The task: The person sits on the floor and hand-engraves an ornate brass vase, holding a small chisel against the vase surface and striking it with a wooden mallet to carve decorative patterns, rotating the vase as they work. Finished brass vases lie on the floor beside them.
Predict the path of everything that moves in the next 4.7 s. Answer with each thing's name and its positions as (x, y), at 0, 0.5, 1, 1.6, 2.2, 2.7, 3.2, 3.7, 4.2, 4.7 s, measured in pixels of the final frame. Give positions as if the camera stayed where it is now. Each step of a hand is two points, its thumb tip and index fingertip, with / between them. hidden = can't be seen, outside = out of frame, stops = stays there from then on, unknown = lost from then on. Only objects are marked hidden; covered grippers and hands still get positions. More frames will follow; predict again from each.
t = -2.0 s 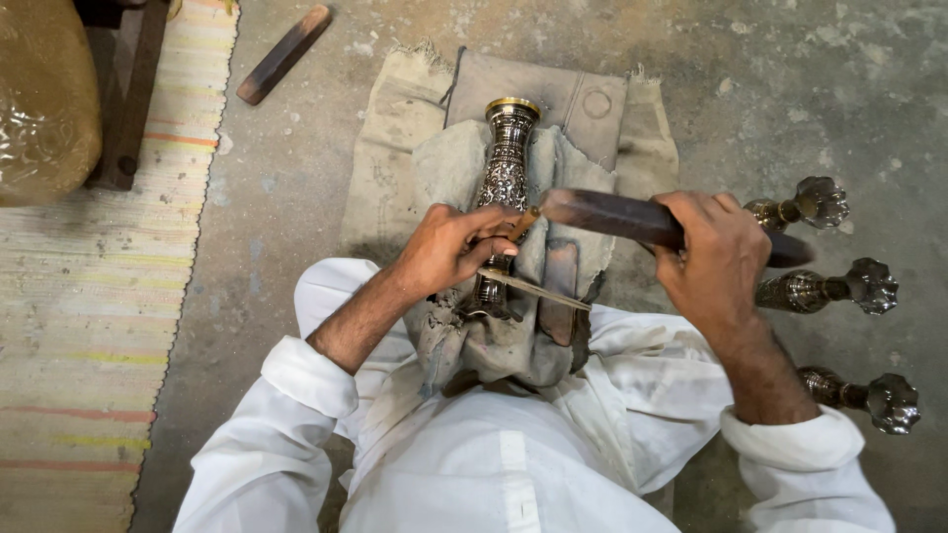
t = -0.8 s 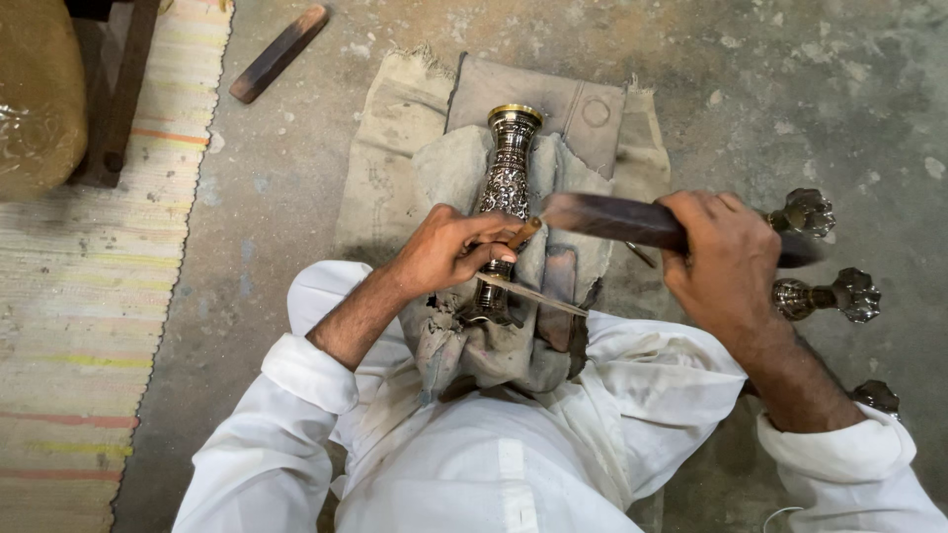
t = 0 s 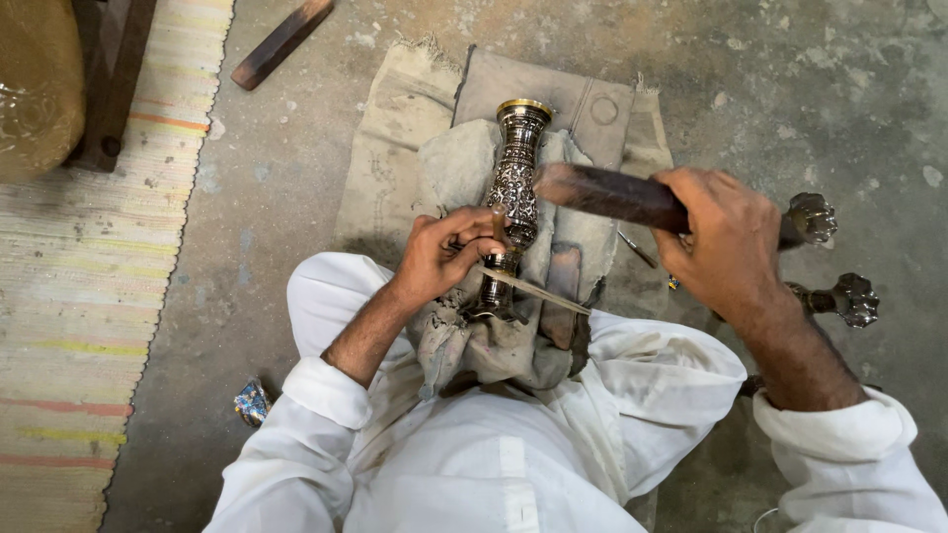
dark wooden mallet stick: (674, 207) (665, 179) (673, 179) (653, 168) (608, 250) (602, 292) (672, 229) (674, 227) (694, 205) (679, 239)
small wooden-handled chisel: (498, 232) (496, 229) (493, 231) (491, 229) (459, 216) (519, 198) (536, 207) (537, 208) stops
left hand: (495, 242)/(500, 208) (493, 245)/(494, 215) (491, 243)/(491, 218) (492, 244)/(494, 217) (468, 236)/(464, 208) (518, 223)/(524, 182) (533, 226)/(539, 196) (536, 225)/(539, 199) (538, 231)/(543, 202) (535, 234)/(547, 201)
right hand: (654, 215)/(659, 183) (656, 193)/(635, 164) (642, 190)/(628, 157) (641, 179)/(629, 142) (578, 285)/(599, 270) (585, 299)/(582, 277) (636, 258)/(662, 239) (670, 237)/(682, 197) (664, 236)/(686, 207) (670, 244)/(682, 218)

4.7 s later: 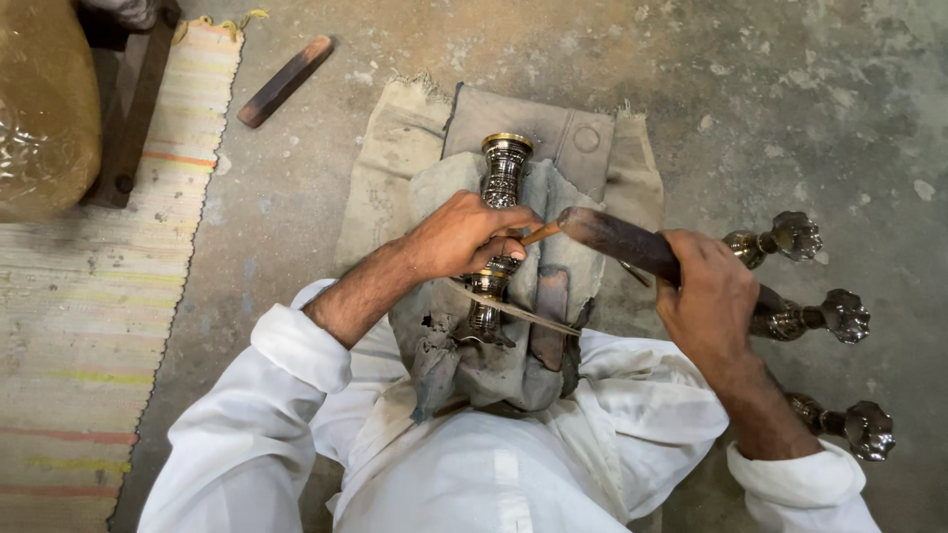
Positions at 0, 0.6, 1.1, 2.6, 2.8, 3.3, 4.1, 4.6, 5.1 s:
dark wooden mallet stick: (667, 259) (673, 223) (647, 235) (668, 228) (678, 234) (684, 225) (589, 276) (621, 281) (670, 208)
small wooden-handled chisel: (533, 237) (531, 225) (511, 230) (518, 239) (519, 239) (514, 225) (477, 201) (530, 205) (531, 204)
left hand: (526, 257)/(537, 226) (528, 250)/(533, 216) (509, 250)/(520, 213) (503, 250)/(521, 224) (496, 245)/(520, 224) (507, 246)/(516, 211) (484, 221)/(480, 196) (529, 233)/(533, 200) (528, 232)/(529, 203)
right hand: (658, 264)/(668, 239) (669, 245)/(676, 205) (629, 256)/(652, 237) (662, 236)/(677, 213) (667, 239)/(675, 211) (672, 240)/(683, 209) (556, 320)/(577, 309) (604, 294)/(598, 270) (649, 221)/(642, 182)

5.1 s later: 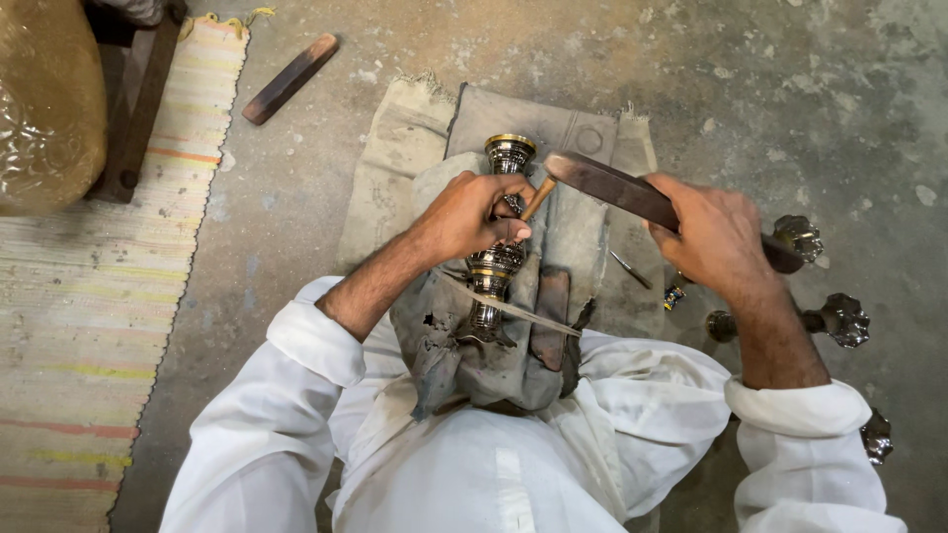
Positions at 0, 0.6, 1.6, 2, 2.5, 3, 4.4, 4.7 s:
dark wooden mallet stick: (671, 210) (659, 176) (661, 200) (658, 198) (657, 189) (644, 164) (621, 137) (640, 150)
small wooden-handled chisel: (533, 204) (531, 206) (521, 207) (519, 207) (511, 207) (507, 207) (488, 210) (483, 208)
left hand: (529, 232)/(531, 204) (525, 237)/(529, 206) (515, 234)/(520, 209) (513, 236)/(517, 206) (508, 232)/(515, 199) (503, 231)/(512, 202) (487, 228)/(495, 204) (485, 229)/(492, 204)
right hand: (650, 223)/(644, 184) (646, 214)/(665, 189) (651, 212)/(647, 179) (651, 217)/(641, 181) (647, 205)/(637, 172) (639, 187)/(642, 158) (621, 163)/(615, 122) (626, 160)/(600, 129)

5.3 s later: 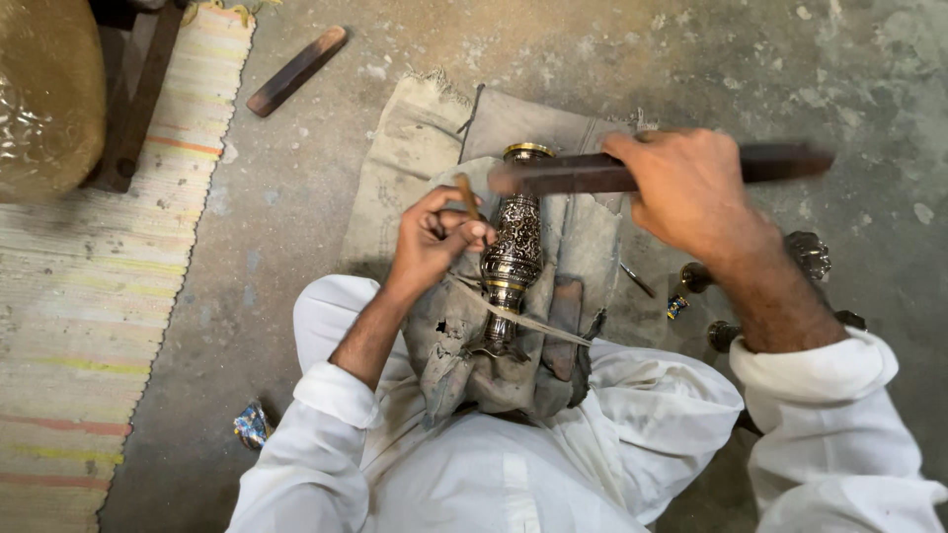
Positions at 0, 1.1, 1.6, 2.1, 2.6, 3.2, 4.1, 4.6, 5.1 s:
dark wooden mallet stick: (659, 169) (575, 349) (578, 339) (578, 337) (576, 349) (577, 348) (596, 333) (648, 264) (671, 262)
small wooden-handled chisel: (472, 206) (479, 281) (468, 245) (472, 242) (464, 255) (453, 251) (531, 222) (550, 233) (553, 236)
left hand: (479, 226)/(479, 203) (496, 297)/(488, 282) (485, 259)/(473, 241) (486, 254)/(477, 240) (478, 269)/(470, 251) (464, 260)/(459, 242) (522, 249)/(528, 210) (542, 255)/(551, 223) (543, 257)/(550, 228)
right hand: (640, 185)/(614, 149) (548, 346)/(557, 340) (548, 335)/(558, 332) (548, 334)/(559, 331) (546, 346)/(555, 343) (548, 344)/(555, 340) (579, 343)/(575, 317) (619, 289)/(637, 283) (660, 277)/(671, 244)

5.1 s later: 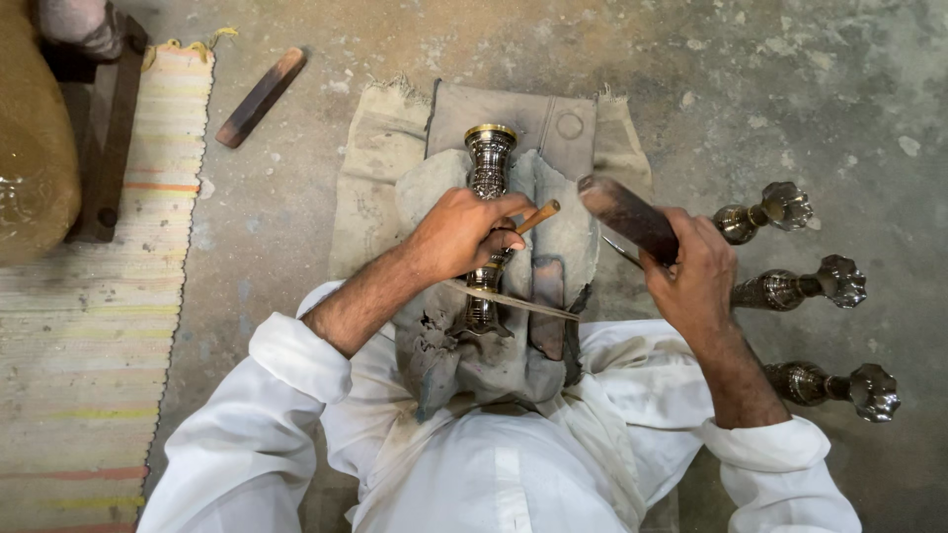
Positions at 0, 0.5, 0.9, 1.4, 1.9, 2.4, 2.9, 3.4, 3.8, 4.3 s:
dark wooden mallet stick: (652, 231) (650, 235) (655, 240) (669, 224) (663, 203) (635, 217) (655, 228) (657, 218) (654, 226) (683, 218)
right hand: (644, 248)/(649, 213) (644, 248)/(657, 219) (645, 251)/(656, 223) (649, 254)/(662, 229) (649, 239)/(665, 209) (616, 241)/(636, 224) (647, 237)/(648, 208) (650, 232)/(664, 209) (651, 240)/(665, 211) (654, 247)/(674, 223)

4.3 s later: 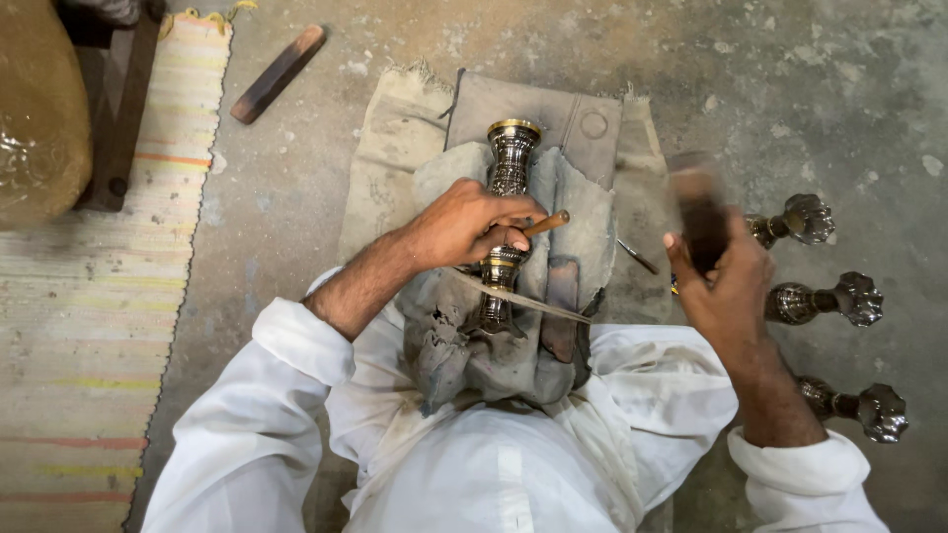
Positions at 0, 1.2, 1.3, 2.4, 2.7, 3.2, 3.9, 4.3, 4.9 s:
dark wooden mallet stick: (702, 225) (677, 205) (672, 203) (679, 203) (685, 199) (681, 172) (630, 227) (528, 345) (538, 295)
small wooden-handled chisel: (538, 227) (518, 221) (519, 220) (522, 226) (522, 226) (517, 209) (453, 185) (440, 226) (474, 229)
left hand: (529, 249)/(541, 218) (510, 238)/(520, 204) (512, 237)/(521, 205) (503, 237)/(522, 211) (509, 239)/(525, 211) (514, 230)/(519, 193) (463, 207)/(459, 186) (450, 247)/(446, 227) (482, 255)/(481, 221)
right hand: (670, 253)/(692, 230) (663, 213)/(667, 182) (663, 212)/(663, 184) (677, 222)/(683, 190) (674, 225)/(684, 196) (677, 206)/(675, 170) (599, 280)/(615, 264) (526, 350)/(538, 330) (513, 337)/(533, 330)

